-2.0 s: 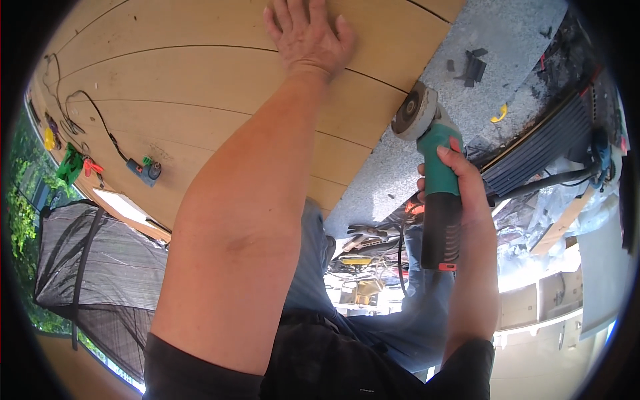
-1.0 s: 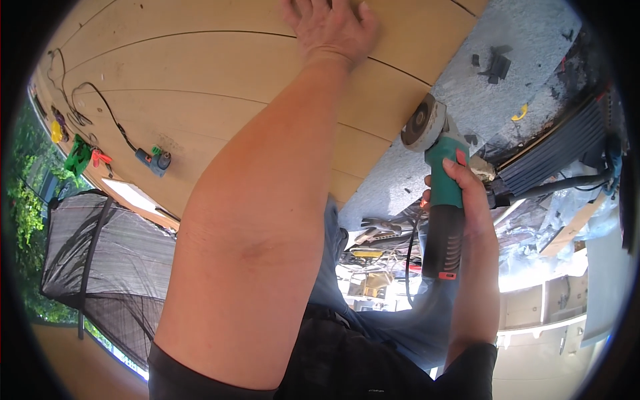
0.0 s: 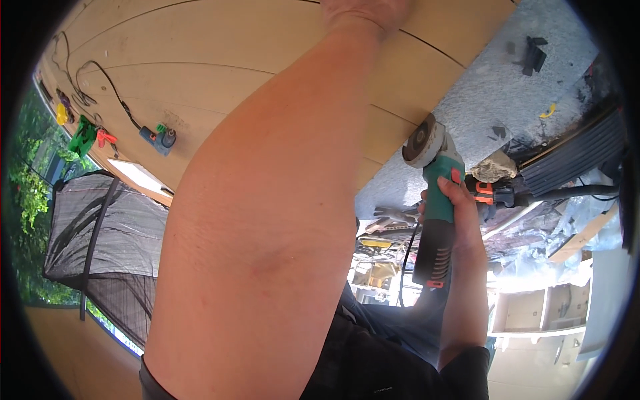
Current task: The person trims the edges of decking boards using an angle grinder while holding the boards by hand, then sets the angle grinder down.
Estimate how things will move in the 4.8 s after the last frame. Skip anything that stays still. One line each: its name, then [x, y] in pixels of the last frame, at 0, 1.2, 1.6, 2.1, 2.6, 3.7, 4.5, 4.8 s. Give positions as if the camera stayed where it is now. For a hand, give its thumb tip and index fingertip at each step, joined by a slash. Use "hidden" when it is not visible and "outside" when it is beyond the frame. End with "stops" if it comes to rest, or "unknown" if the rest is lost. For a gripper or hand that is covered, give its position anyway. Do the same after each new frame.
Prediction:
teal and black angle grinder: [440, 198] [506, 155] [553, 126] [547, 132] [525, 148] [491, 248] [472, 278] [496, 275]
right hand: [442, 179]/[438, 175] [512, 123]/[496, 128] [557, 86]/[534, 97] [551, 91]/[530, 101] [531, 108]/[510, 119] [498, 228]/[494, 205] [489, 285]/[487, 255] [515, 280]/[509, 245]

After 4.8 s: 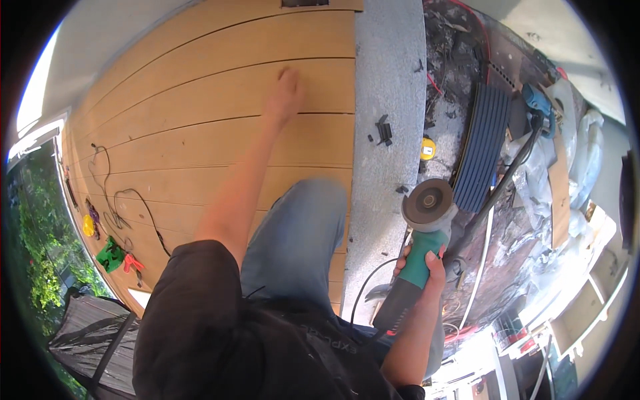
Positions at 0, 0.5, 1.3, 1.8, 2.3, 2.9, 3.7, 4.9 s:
teal and black angle grinder: [419, 261] [407, 76] [400, 35] [398, 30] [392, 26] [399, 45] [401, 75] [402, 111]
left hand: [300, 82]/[295, 70] [294, 50]/[279, 34] [293, 52]/[280, 35] unknown
right hand: [430, 253]/[419, 240] [396, 53]/[397, 62] [384, 18]/[385, 28] [380, 11]/[383, 27] [375, 10]/[381, 31] [379, 26]/[386, 42] [379, 51]/[390, 68] [383, 89]/[390, 104]

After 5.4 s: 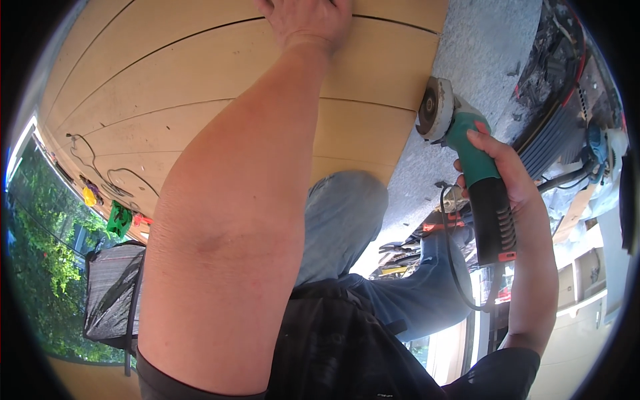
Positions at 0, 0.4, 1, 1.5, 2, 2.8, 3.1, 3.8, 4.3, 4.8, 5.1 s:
teal and black angle grinder: [478, 167] [468, 178] [455, 196] [436, 217] [438, 242] [507, 135] [504, 127] [457, 191] [444, 205] [444, 204] [423, 226]
right hand: [471, 131]/[461, 145] [463, 145]/[452, 159] [449, 167]/[443, 171] [430, 192]/[427, 197] [444, 228]/[435, 217] [505, 102]/[489, 88] [496, 93]/[484, 80] [452, 166]/[444, 169] [441, 182]/[433, 180] [439, 181]/[433, 177] [418, 209]/[417, 204]

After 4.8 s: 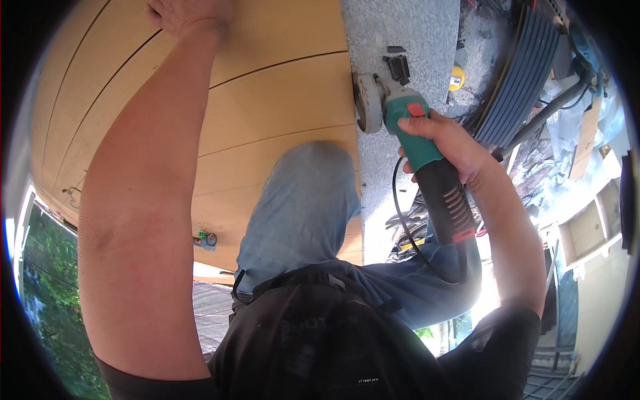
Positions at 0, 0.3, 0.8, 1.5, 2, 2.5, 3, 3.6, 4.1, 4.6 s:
teal and black angle grinder: [421, 150] [411, 187] [486, 185] [520, 51] [501, 20] [494, 21] [492, 20] [493, 30] [500, 25] [507, 26]
right hand: [401, 122]/[401, 122] [396, 166]/[398, 162] [510, 168]/[483, 157] [525, 52]/[501, 38] [497, 12]/[487, 11] [479, 22]/[491, 23] [473, 27]/[491, 30] [476, 36]/[497, 39] [489, 29]/[513, 39] [306, 21]/outside

